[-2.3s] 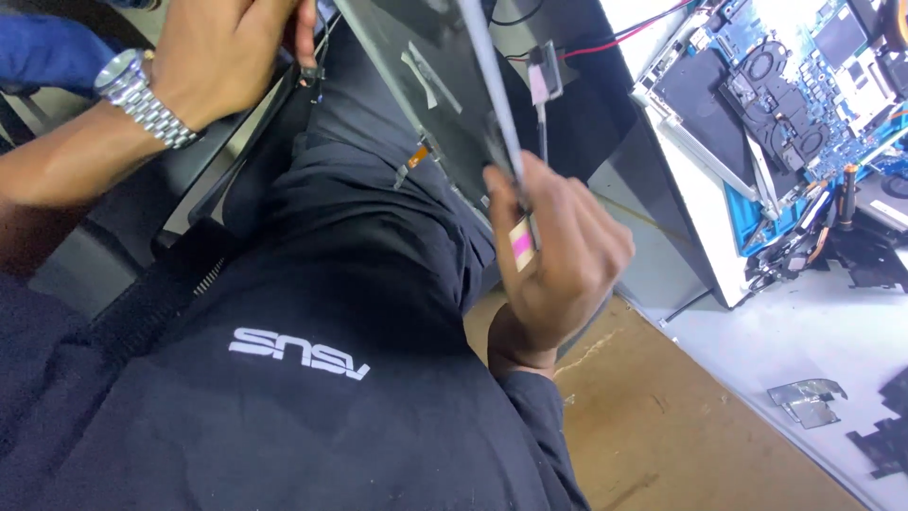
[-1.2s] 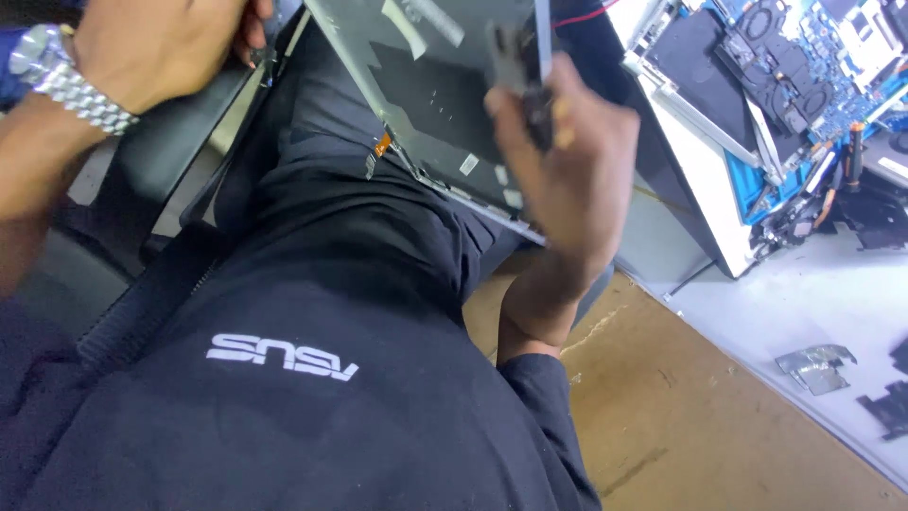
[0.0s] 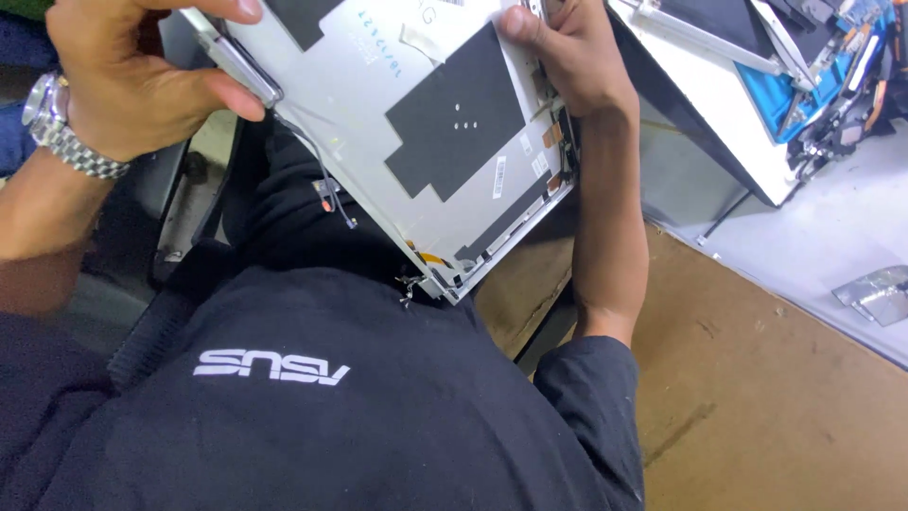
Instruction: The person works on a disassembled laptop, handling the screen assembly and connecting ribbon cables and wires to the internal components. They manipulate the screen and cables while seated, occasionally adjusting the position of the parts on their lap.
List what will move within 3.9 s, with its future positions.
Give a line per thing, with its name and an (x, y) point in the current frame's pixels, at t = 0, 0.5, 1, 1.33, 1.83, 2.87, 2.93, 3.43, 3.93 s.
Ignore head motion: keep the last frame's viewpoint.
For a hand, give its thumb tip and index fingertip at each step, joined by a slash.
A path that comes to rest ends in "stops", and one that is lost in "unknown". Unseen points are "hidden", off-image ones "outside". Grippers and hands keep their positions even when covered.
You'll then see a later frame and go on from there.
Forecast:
silver laptop screen back cover: (411, 92) (398, 108) (398, 126) (397, 124) (393, 125) (386, 124) (386, 124) (408, 157) (414, 177)
display cable with orange ribbon: (536, 11) (485, 29) (458, 76) (494, 57) (527, 97) (409, 189) (400, 176) (365, 135) (360, 127)
left hand: (261, 113)/(239, 15) (259, 100)/(266, 47) (311, 100)/(305, 72) (301, 59)/(313, 90) (297, 37)/(303, 87) unknown
right hand: (510, 29)/(499, 26) (450, 63)/(474, 86) (426, 98)/(461, 117) (464, 63)/(440, 67) (495, 97)/(426, 106) (394, 220)/(396, 206) (378, 196)/(384, 182) (334, 152)/(348, 130) (338, 140)/(352, 127)

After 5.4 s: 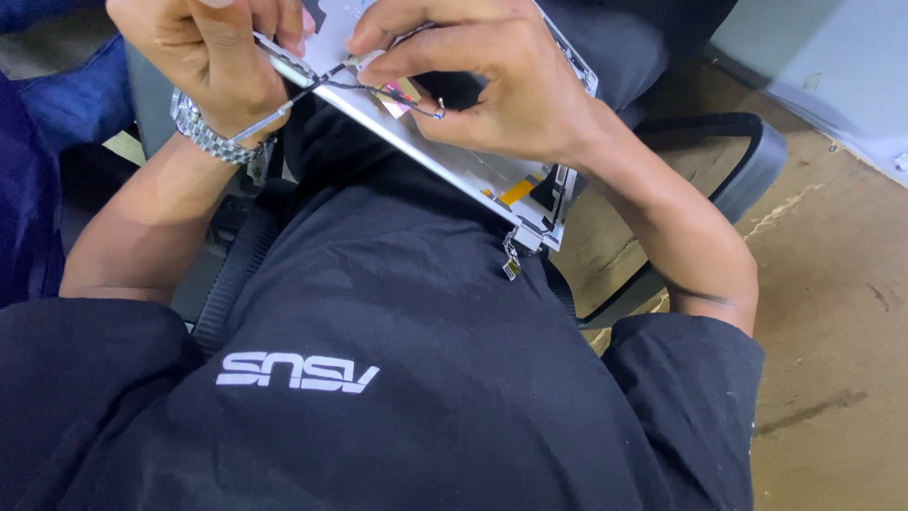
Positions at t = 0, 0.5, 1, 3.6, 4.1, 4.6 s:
silver laptop screen back cover: hidden (440, 108) (428, 106) (404, 113) (417, 116) (432, 119)
display cable with orange ribbon: (355, 64) (358, 66) (389, 76) hidden hidden hidden
right hand: (398, 85)/(363, 80) (380, 101)/(383, 87) (420, 78)/(376, 76) unknown

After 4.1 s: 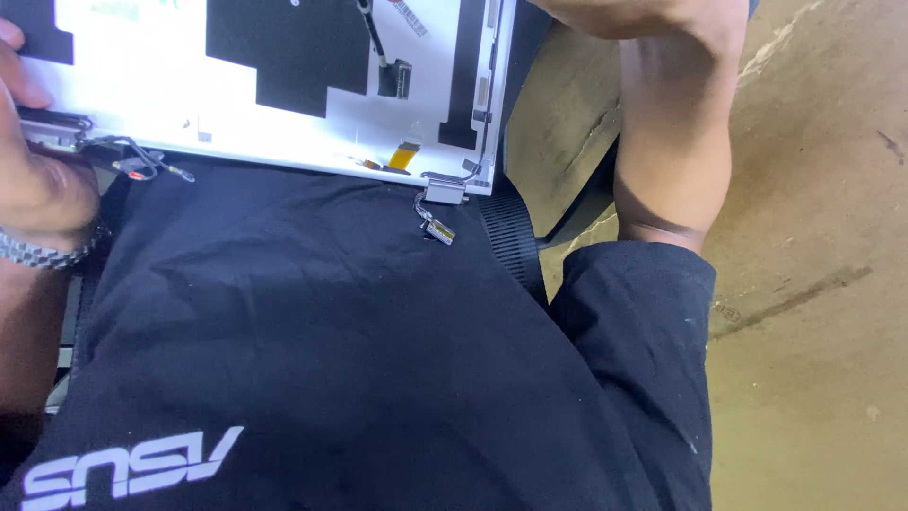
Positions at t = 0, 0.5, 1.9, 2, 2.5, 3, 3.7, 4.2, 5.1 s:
silver laptop screen back cover: (207, 51) (192, 61) (275, 24) (276, 25) (275, 22) (299, 21) (265, 35) stops
display cable with orange ribbon: hidden hidden (192, 56) (195, 56) (197, 67) (199, 53) (192, 41) (190, 17) outside

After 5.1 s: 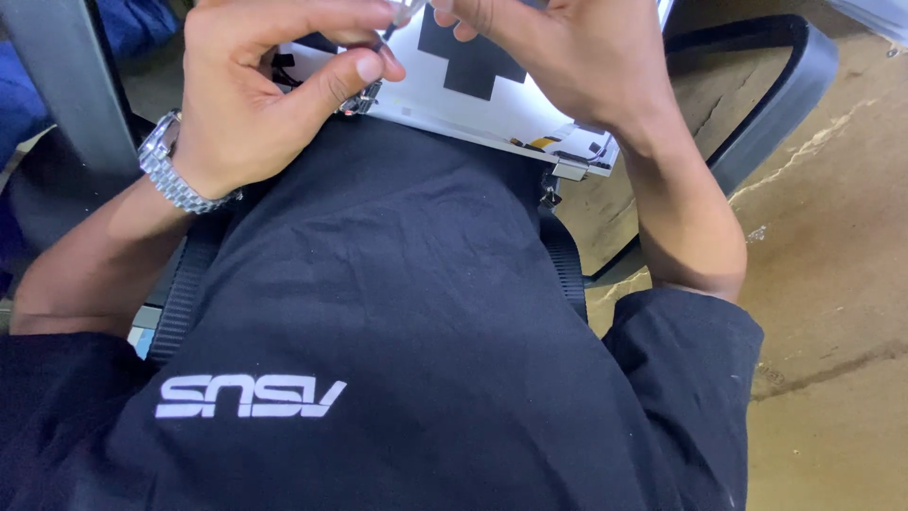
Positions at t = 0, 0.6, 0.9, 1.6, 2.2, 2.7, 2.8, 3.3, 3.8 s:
display cable with orange ribbon: (404, 14) (446, 41) (441, 40) (440, 42) (437, 48) (445, 65) (447, 72) (425, 67) (425, 67)
left hand: (387, 53)/(394, 21) (391, 49)/(399, 45) (382, 48)/(401, 51) (373, 47)/(401, 52) (374, 46)/(398, 49) (386, 75)/(410, 44) (371, 80)/(382, 39) (333, 49)/(303, 64) (348, 75)/(289, 62)

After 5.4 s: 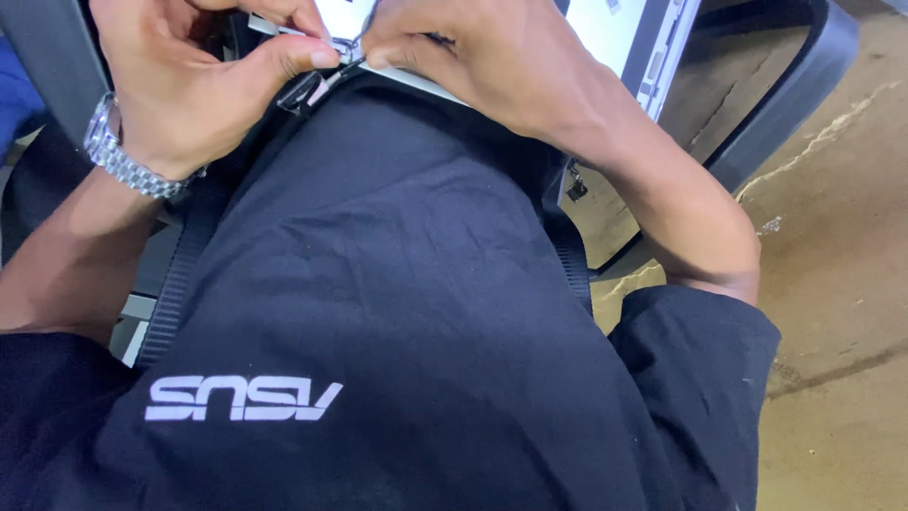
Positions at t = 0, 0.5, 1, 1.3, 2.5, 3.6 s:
silver laptop screen back cover: (490, 28) (493, 38) (495, 35) (492, 38) (496, 42) (513, 50)
display cable with orange ribbon: (372, 45) (382, 43) (391, 41) (394, 47) stops
left hand: (349, 38)/(309, 37) (350, 30)/(302, 35) (354, 51)/(228, 37) (359, 56)/(238, 55) (351, 42)/(350, 46) (331, 56)/(333, 15)

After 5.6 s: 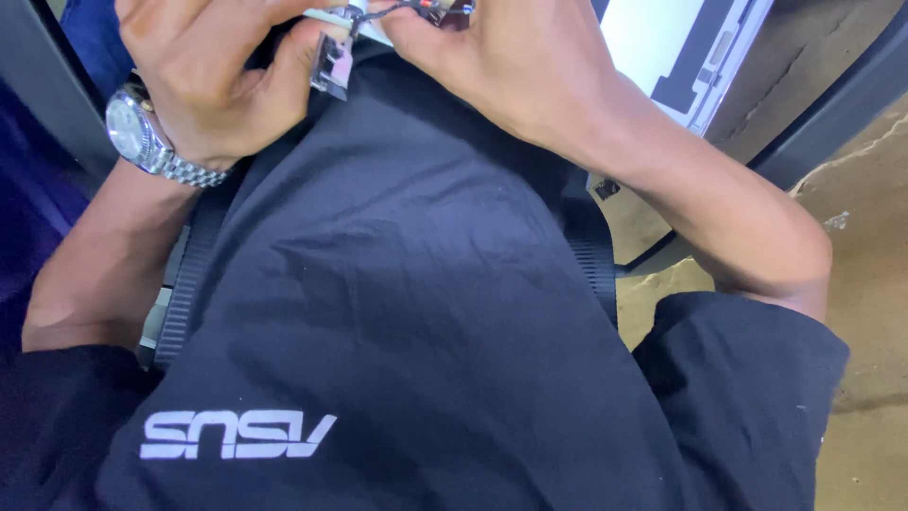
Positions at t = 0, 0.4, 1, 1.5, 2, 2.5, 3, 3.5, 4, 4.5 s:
silver laptop screen back cover: hidden hidden (429, 23) (426, 73) (445, 69) (452, 76) (448, 70) (454, 69) (445, 62) (443, 51)
display cable with orange ribbon: hidden hidden (431, 86) (416, 60) (409, 61) (413, 45) (421, 53) (412, 58) (420, 82) (409, 81)

